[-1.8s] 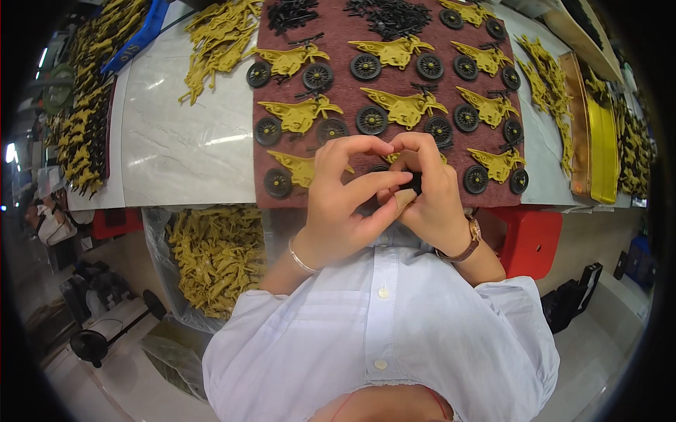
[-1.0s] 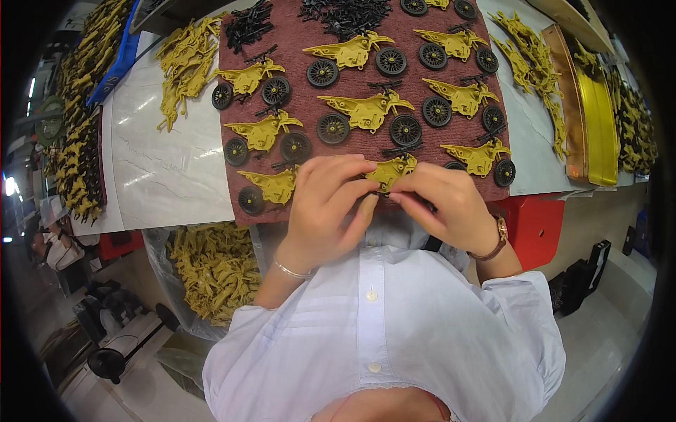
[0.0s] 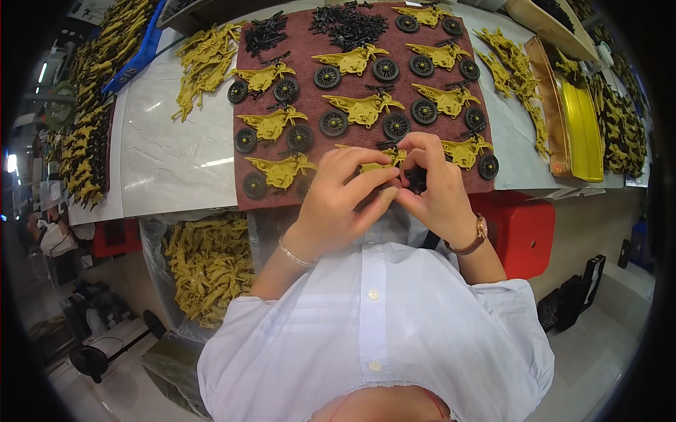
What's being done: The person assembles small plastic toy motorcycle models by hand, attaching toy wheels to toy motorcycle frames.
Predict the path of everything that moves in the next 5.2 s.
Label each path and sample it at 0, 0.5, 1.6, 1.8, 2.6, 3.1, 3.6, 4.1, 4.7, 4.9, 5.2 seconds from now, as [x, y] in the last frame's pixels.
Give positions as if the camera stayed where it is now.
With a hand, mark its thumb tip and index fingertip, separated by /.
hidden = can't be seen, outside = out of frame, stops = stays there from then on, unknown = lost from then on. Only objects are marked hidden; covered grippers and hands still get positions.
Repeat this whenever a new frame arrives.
handful of small black plastic parts: [415, 178] [412, 193] hidden hidden [408, 136] [409, 120] [414, 65] hidden hidden hidden hidden
left hand: [386, 196]/[392, 176] [400, 194]/[402, 178] [367, 158]/[352, 108] [367, 158]/[352, 109] [389, 147]/[389, 131] [359, 106]/[356, 98] [338, 71]/[334, 70] [352, 71]/[352, 59] [357, 85]/[361, 74] [358, 84]/[365, 73] [338, 66]/[339, 58]
right hand: [393, 184]/[402, 147] [383, 191]/[396, 147] [373, 128]/[368, 118] [373, 129]/[368, 120] [387, 154]/[385, 92] [382, 104]/[378, 105] [395, 33]/[398, 55] [370, 63]/[368, 54] [379, 53]/[380, 49] [384, 53]/[386, 51] [363, 62]/[364, 57]

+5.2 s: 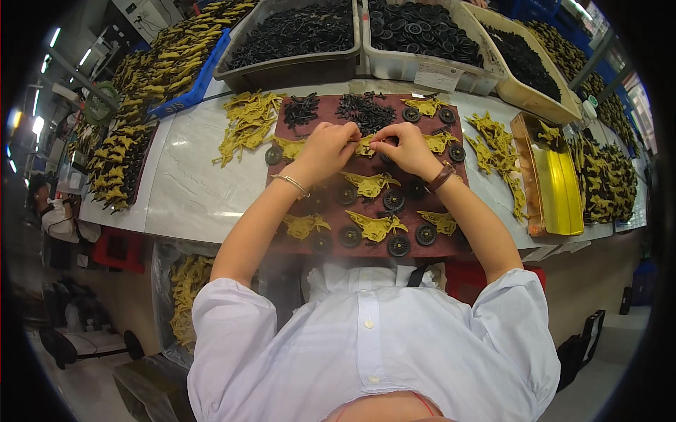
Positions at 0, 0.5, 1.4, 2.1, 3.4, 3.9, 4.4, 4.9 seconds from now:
handful of small black plastic parts: hidden hidden [424, 125] hidden [458, 129] hidden hidden hidden
left hand: [355, 148]/[356, 142] [353, 153]/[354, 149] [387, 125]/[386, 115] [415, 121]/[421, 113] [451, 136]/[451, 124] [434, 147]/[434, 138] [429, 162]/[430, 151] [425, 161]/[427, 151]
right hand: [374, 146]/[375, 142] [372, 153]/[372, 152] [408, 106]/[398, 117] [433, 116]/[433, 114] [443, 139]/[446, 119] [444, 152]/[444, 143] [443, 159]/[442, 152] [445, 158]/[445, 155]

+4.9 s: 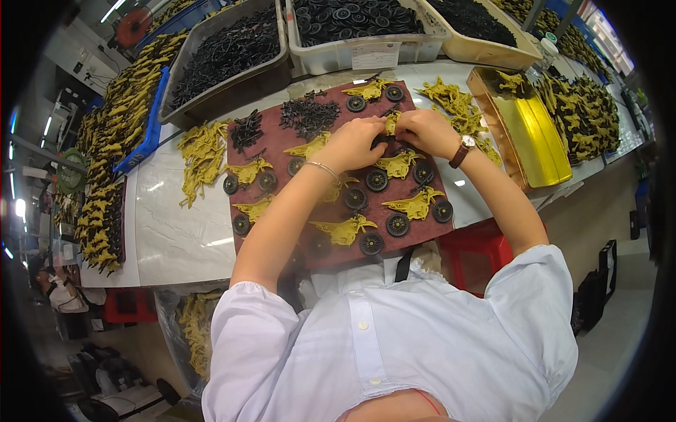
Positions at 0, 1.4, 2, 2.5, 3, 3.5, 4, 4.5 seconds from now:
handful of small black plastic parts: hidden [415, 152] [422, 173] [428, 172] hidden hidden hidden hidden
left hand: [382, 147]/[382, 135] [405, 156]/[397, 154] [406, 179]/[415, 167] [392, 178]/[400, 169] [386, 184]/[392, 173] [386, 186]/[388, 174] [385, 189]/[391, 173] [419, 205]/[419, 192]
right hand: [402, 138]/[401, 135] [399, 158]/[406, 131] [399, 190]/[406, 156] [407, 179]/[406, 175] [410, 179]/[407, 174] [409, 178]/[407, 174] [410, 182]/[408, 174] [408, 195]/[409, 163]

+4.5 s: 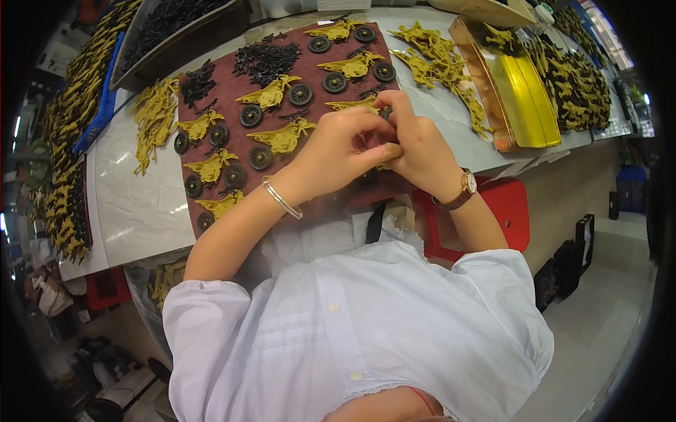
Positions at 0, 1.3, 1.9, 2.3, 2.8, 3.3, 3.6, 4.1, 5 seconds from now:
yellow toy motorcycle with black wheels: [384, 155] [384, 155] [384, 155] [384, 155] [384, 155] [401, 154] [403, 147] [389, 143] [374, 146]
yellow motorcycle frame half: hidden hidden hidden hidden hidden [443, 56] [437, 59] [393, 139] [381, 144]
left hand: [391, 154]/[392, 139] [377, 181]/[388, 161] [379, 191]/[384, 160] [380, 183]/[386, 163] [345, 161]/[347, 151] [377, 153]/[373, 150] [386, 129]/[389, 140] [359, 114]/[383, 122] [370, 149]/[368, 132]
right hand: [379, 143]/[380, 105] [403, 173]/[398, 165] [406, 175]/[405, 171] [270, 31]/[273, 39] [401, 36]/[411, 29] [438, 60]/[455, 58] [442, 83]/[446, 63] [423, 157]/[414, 134] [405, 157]/[420, 111]

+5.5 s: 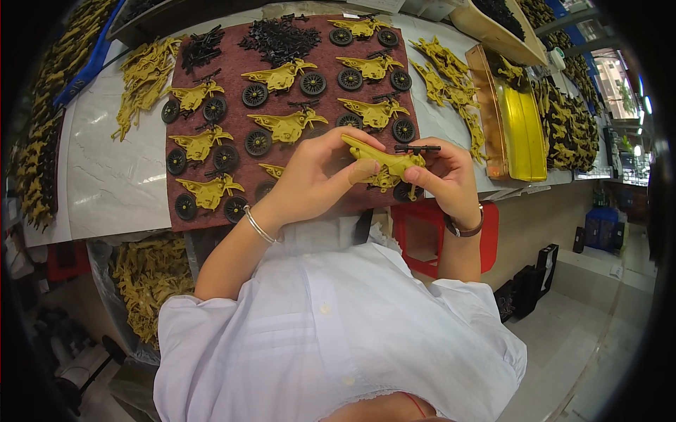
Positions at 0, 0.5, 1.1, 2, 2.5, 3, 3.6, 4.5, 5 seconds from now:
yellow toy motorcycle with black wheels: [387, 169] [387, 147] [391, 143] [389, 143] [373, 151] [373, 160] [386, 165] [390, 155] [387, 152]
yellow motorcycle frame half: [387, 166] [389, 144] [393, 141] [391, 140] [375, 148] [371, 157] [386, 167] [390, 155] [386, 152]
left hand: [373, 170]/[378, 150] [372, 162]/[375, 136] [361, 165]/[360, 149] [355, 160]/[354, 153] [375, 164]/[379, 117] [357, 157]/[358, 121] [373, 189]/[381, 156] [379, 125]/[384, 104] [351, 110]/[346, 98]
right hand: [405, 175]/[404, 150] [394, 175]/[398, 148] [378, 170]/[383, 139] [375, 163]/[381, 137] [364, 180]/[369, 151] [381, 181]/[390, 144] [394, 183]/[411, 136] [413, 166]/[424, 156] [474, 153]/[482, 143]

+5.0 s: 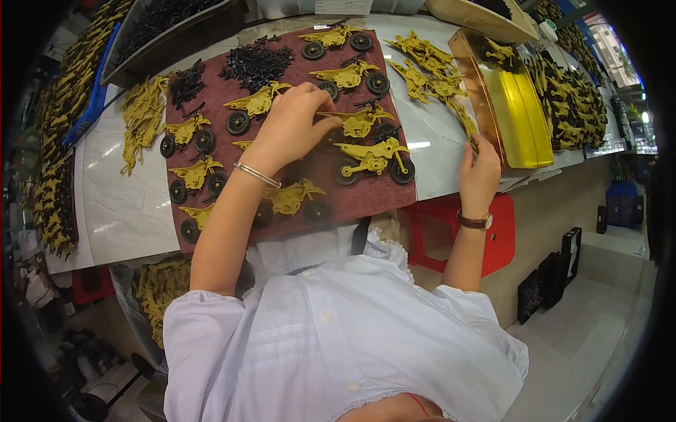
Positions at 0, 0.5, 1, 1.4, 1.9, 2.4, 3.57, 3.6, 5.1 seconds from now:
yellow toy motorcycle with black wheels: [358, 123] [357, 100] [349, 135] [344, 158] [342, 166] [341, 171] [366, 154] [367, 154] [351, 180]
yellow motorcycle frame half: [468, 127] [444, 132] [426, 133] [339, 159] [336, 166] [334, 171] [358, 153] [359, 153] [344, 181]
left hand: [331, 122]/[325, 110] [346, 86]/[337, 87] [305, 112]/[330, 117] [296, 135]/[329, 140] [291, 143]/[327, 146] [319, 163]/[335, 153] [338, 186]/[341, 175] [338, 186]/[341, 176] [338, 184]/[337, 152]
right hand: [469, 146]/[476, 134] [449, 144]/[460, 137] [442, 150]/[451, 127] [377, 168]/[367, 142] [373, 177]/[363, 154] [369, 177]/[360, 156] [370, 170]/[367, 149] [367, 172]/[365, 153] [340, 202]/[347, 178]

